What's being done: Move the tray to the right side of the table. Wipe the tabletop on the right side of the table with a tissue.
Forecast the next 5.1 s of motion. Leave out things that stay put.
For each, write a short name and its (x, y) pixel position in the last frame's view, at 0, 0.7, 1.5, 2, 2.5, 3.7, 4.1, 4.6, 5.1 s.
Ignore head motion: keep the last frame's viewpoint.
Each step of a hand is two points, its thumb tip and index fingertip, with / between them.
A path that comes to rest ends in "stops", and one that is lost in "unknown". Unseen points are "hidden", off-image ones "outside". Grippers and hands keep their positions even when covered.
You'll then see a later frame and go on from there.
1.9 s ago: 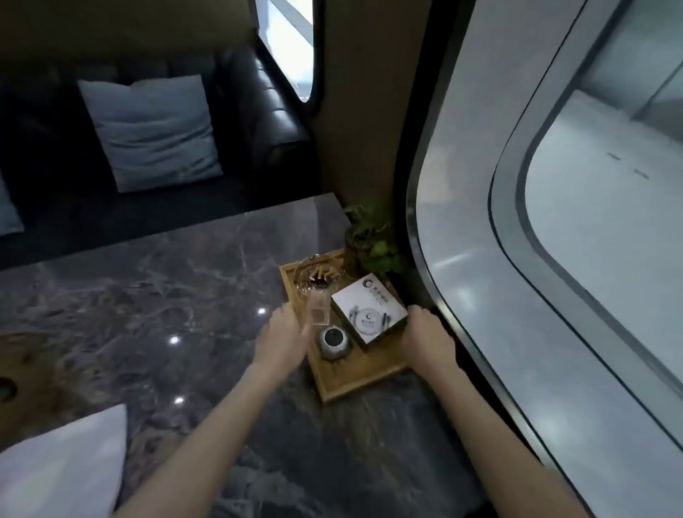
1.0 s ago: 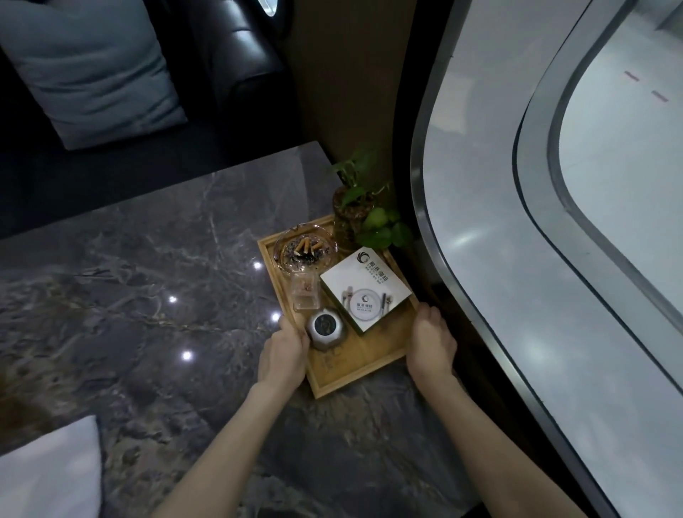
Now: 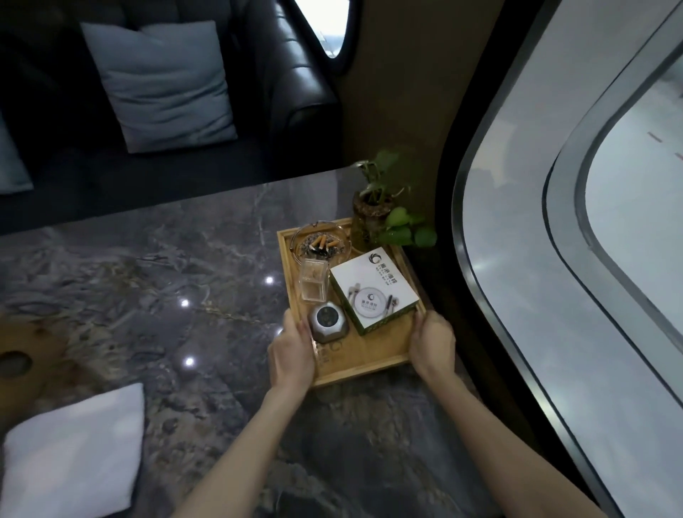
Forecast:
wooden tray with plant and small items: (348, 299) (248, 337) (236, 370) stops
white folded tissue cloth: (73, 459) (73, 459) (73, 459) (73, 459) (73, 459) (91, 463) (172, 427) (363, 367) (393, 305)
left hand: (299, 317)/(301, 317) (179, 373)/(181, 358) (161, 414)/(166, 409) (161, 413)/(166, 422) (66, 447)/(80, 444) (41, 494)/(40, 487) (104, 433)/(121, 415) (337, 347)/(346, 341) (351, 334)/(343, 317)
right hand: (423, 312)/(422, 324) (328, 342)/(327, 353) (308, 387)/(309, 398) (305, 388)/(313, 400) (174, 387)/(185, 394) (81, 455)/(85, 441) (191, 407)/(186, 402) (384, 345)/(349, 343) (399, 267)/(380, 280)

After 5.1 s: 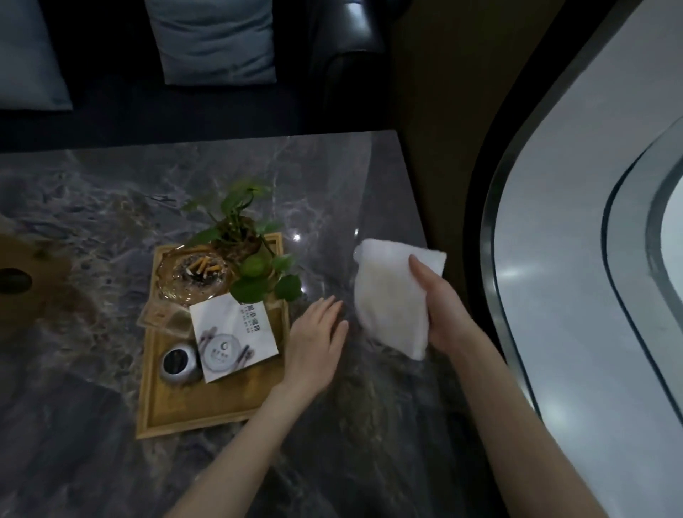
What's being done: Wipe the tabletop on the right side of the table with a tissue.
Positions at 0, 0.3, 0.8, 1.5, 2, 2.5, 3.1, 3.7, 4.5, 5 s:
white folded tissue cloth: (395, 296) (406, 227) (368, 260) (369, 230) (349, 281) (354, 313) (355, 309) (166, 403) (54, 389) (77, 390)
left hand: (342, 317)/(339, 296) (335, 336)/(326, 315) (331, 336)/(321, 313) (334, 319)/(323, 305) (338, 327)/(320, 301) (335, 346)/(314, 319) (303, 341)/(303, 318) (96, 427)/(130, 395) outside/(11, 379) (11, 439)/outside
right hand: (408, 256)/(385, 266) (393, 205)/(387, 217) (324, 276)/(348, 237) (336, 244)/(351, 211) (324, 318)/(324, 288) (330, 360)/(320, 330) (374, 276)/(346, 284) (203, 333)/(145, 347) (70, 395)/(58, 370) (92, 424)/(110, 388)

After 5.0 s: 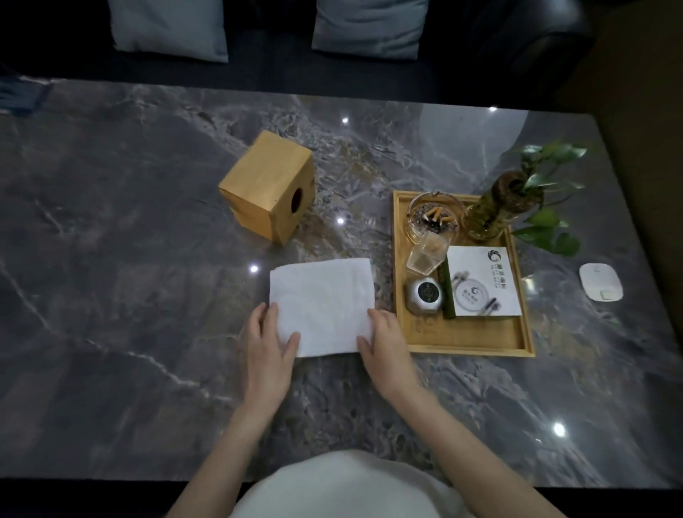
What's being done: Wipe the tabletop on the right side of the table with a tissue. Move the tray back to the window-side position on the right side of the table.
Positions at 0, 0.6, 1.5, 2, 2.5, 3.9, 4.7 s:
wooden tray with plant and small items: (457, 270) (457, 270) (448, 273) (455, 273) (456, 276) (577, 270) (580, 275)
left hand: (295, 335)/(272, 306) (355, 304)/(353, 303) (399, 315)/(385, 298) (407, 308)/(398, 296) (414, 300)/(402, 287) (548, 282)/(546, 296) (545, 287)/(546, 301)
right hand: (363, 334)/(369, 307) (411, 311)/(407, 312) (520, 327)/(523, 310) (530, 325)/(522, 306) (530, 310)/(516, 313) (672, 296)/(649, 306) (667, 305)/(653, 313)

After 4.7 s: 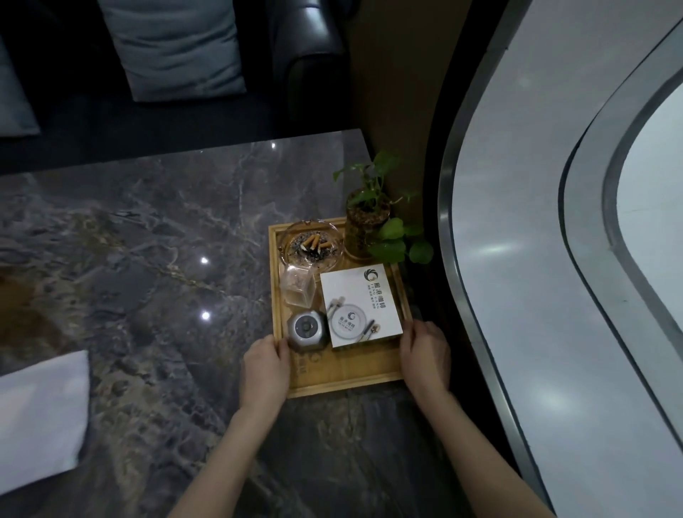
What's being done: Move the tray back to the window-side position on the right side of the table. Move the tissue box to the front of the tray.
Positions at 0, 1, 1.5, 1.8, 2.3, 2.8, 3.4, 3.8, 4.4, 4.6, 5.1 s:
wooden tray with plant and small items: (340, 304) (341, 302) (345, 297) (353, 285) (358, 280) (358, 280) (353, 260) stops
wooden tissue box: outside outside outside outside outside outside outside outside outside outside (29, 283)
left hand: (279, 335)/(284, 351) (306, 391)/(276, 349) (309, 388)/(280, 345) (321, 368)/(293, 330) (325, 363)/(300, 328) (324, 361)/(301, 324) (321, 337)/(299, 303) (321, 337)/(300, 303) (254, 347)/(258, 340) (175, 350)/(183, 344) outside
right hand: (411, 322)/(410, 331) (394, 385)/(400, 356) (364, 401)/(386, 362) (379, 390)/(398, 345) (384, 382)/(397, 339) (383, 381)/(403, 339) (375, 357)/(393, 315) (373, 352)/(392, 314) (298, 349)/(321, 351) (182, 346)/(212, 339) outside

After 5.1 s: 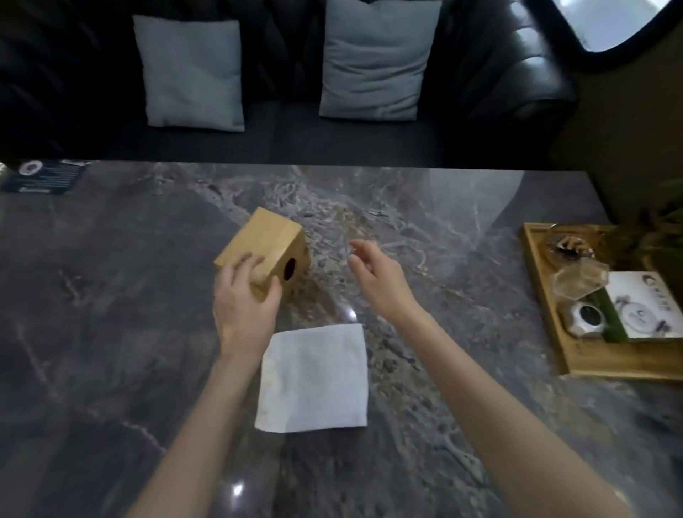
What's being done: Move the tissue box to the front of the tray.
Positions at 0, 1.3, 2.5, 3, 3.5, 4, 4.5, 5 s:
wooden tissue box: (265, 254) (337, 252) (590, 373) (583, 391) (579, 398) (567, 390) (579, 412) (576, 417)
left hand: (273, 275)/(257, 255) (349, 291)/(296, 238) outside/(681, 398) outside outside/(673, 410) outside/(673, 420) outside/(682, 427) (674, 425)/(636, 431)
right hand: (349, 253)/(350, 239) (380, 232)/(378, 219) outside outside outside outside outside outside

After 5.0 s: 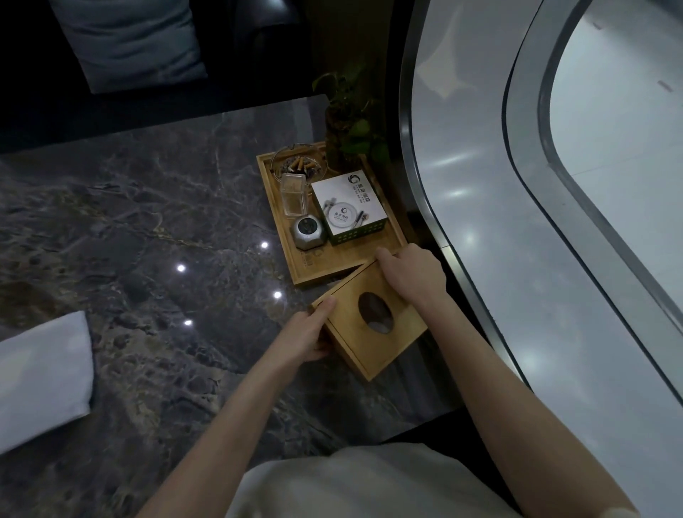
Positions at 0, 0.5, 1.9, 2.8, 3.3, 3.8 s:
wooden tissue box: (371, 318) (367, 317) (383, 306) (399, 285) stops
left hand: (335, 298)/(336, 314) (333, 299)/(333, 318) (356, 327)/(328, 281) (377, 299)/(350, 248) (374, 295)/(348, 247) (372, 294)/(348, 251)
right hand: (381, 247)/(392, 274) (373, 246)/(386, 276) (366, 342)/(399, 311) (373, 318)/(402, 292) (368, 320)/(399, 286) (371, 314)/(398, 288)

